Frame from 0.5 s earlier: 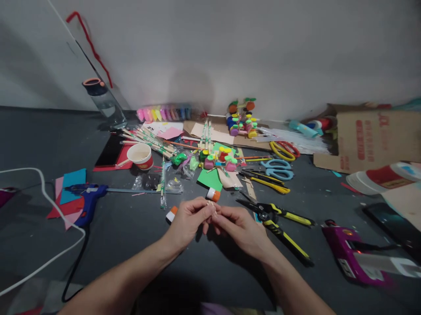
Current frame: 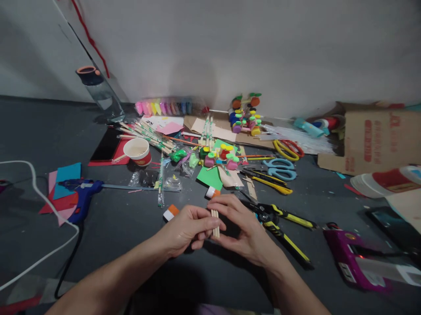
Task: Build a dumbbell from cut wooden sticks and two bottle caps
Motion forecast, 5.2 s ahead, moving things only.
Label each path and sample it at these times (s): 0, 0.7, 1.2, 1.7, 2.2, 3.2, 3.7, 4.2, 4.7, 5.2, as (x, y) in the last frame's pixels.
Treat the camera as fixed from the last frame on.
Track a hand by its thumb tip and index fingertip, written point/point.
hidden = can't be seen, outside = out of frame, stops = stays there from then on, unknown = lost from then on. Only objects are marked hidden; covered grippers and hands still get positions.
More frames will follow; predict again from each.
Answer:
blue hot glue gun: (85, 192) (85, 192) (85, 192) (85, 192) (85, 192) (85, 192) (81, 189) (83, 197) (264, 237) (269, 239)
short wooden stick: (214, 224) (216, 230) (214, 227) (214, 226) (206, 226) hidden hidden (204, 224) stops
short wooden stick: (217, 224) (219, 230) (218, 226) (217, 226) (209, 226) hidden hidden (208, 224) stops
left hand: (224, 220)/(224, 229) (226, 228)/(227, 239) (225, 227)/(218, 241) (218, 213)/(217, 227) (176, 209)/(177, 204) (125, 208)/(128, 196) (83, 204)/(78, 206) (84, 223)/(78, 228) (189, 249)/(188, 236) (175, 227)/(184, 206)
right hand: (210, 232)/(204, 210) (210, 242)/(206, 216) (208, 243)/(205, 213) (208, 237)/(206, 212) (209, 234)/(199, 213) (185, 221)/(179, 216) (140, 235)/(133, 234) (119, 258)/(121, 224) (242, 246)/(230, 235) (264, 251)/(245, 238)

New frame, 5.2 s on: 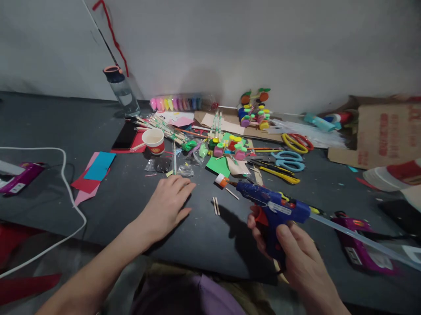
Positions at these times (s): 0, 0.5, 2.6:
blue hot glue gun: (276, 212) (285, 215) (258, 187)
short wooden stick: (214, 206) (214, 206) (223, 196)
left hand: (189, 206)/(197, 188) (215, 215)/(215, 201) (224, 214)/(226, 185)
right hand: (271, 221)/(254, 214) (281, 224)/(261, 220) (230, 205)/(230, 200)

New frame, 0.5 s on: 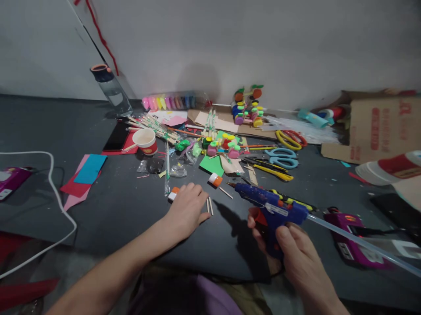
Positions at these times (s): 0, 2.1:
blue hot glue gun: (275, 213) (248, 185)
short wooden stick: (208, 206) (213, 198)
left hand: (208, 214)/(207, 201) (214, 214)/(216, 185)
right hand: (271, 223)/(252, 218) (221, 205)/(222, 199)

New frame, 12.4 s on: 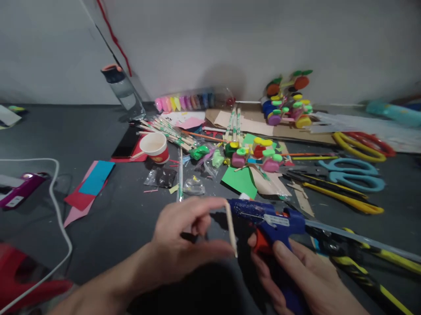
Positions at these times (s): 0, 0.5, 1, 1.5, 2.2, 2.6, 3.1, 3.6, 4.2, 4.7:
blue hot glue gun: (273, 226) (129, 190) (107, 193) stops
short wooden stick: (232, 229) hidden (93, 277) (237, 264) (218, 243) stops
short wooden stick: hidden (230, 247) (230, 247) (230, 247) (227, 241) (226, 237) (224, 235) stops
right hand: (264, 235)/(250, 258) (101, 189)/(96, 210) (112, 237)/(116, 230) (240, 252)/(230, 234) (229, 250)/(229, 237) (228, 241)/(224, 232) stops

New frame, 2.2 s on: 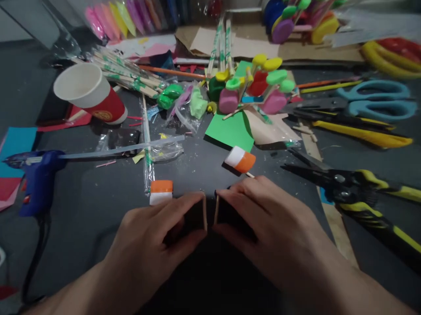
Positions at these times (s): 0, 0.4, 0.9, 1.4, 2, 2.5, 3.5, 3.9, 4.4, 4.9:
left hand: (194, 221)/(202, 196) (208, 219)/(202, 198) (209, 221)/(204, 201) (209, 218)/(205, 200) (209, 218)/(205, 200) (207, 216)/(205, 198) (199, 218)/(203, 199) (198, 214)/(204, 193) (205, 219)/(208, 198) (204, 218)/(210, 196)
right hand: (220, 217)/(220, 204) (218, 211)/(213, 200) (221, 210)/(215, 199) (220, 212)/(215, 202) (217, 211)/(214, 203) (216, 211)/(213, 201) (217, 209)/(214, 203) (220, 211)/(214, 200) (220, 212)/(214, 209) (224, 208)/(208, 209)

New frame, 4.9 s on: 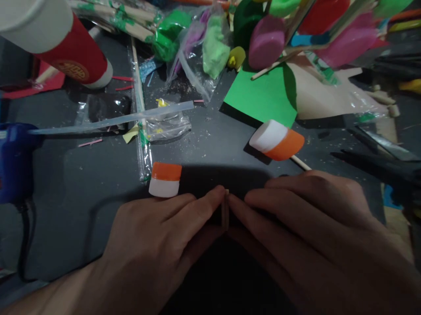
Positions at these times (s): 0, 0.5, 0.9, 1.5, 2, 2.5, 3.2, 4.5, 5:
short wooden stick: (224, 210) (224, 211) (224, 211) (223, 211) (223, 213) (225, 218) (226, 216) (225, 228) (225, 228)
short wooden stick: (227, 210) (227, 211) (227, 212) (227, 211) (227, 213) (228, 218) (230, 217) (230, 230) (230, 230)
short wooden stick: (301, 164) (301, 164) (301, 164) (301, 164) (301, 164) (301, 164) (301, 164) (259, 205) (264, 226)
left hand: (217, 218)/(225, 190) (222, 220)/(225, 190) (222, 222)/(225, 194) (216, 224)/(219, 191) (214, 235)/(225, 189) (212, 230)/(219, 187) (212, 229)/(218, 188) (231, 247)/(242, 206) (4, 236)/outside
right hand: (248, 210)/(222, 207) (247, 208)/(236, 224) (245, 222)/(233, 229) (246, 219)/(241, 204) (230, 217)/(226, 199) (230, 230)/(229, 202) (236, 221)/(229, 201) (285, 204)/(296, 231) (277, 230)/(273, 208)

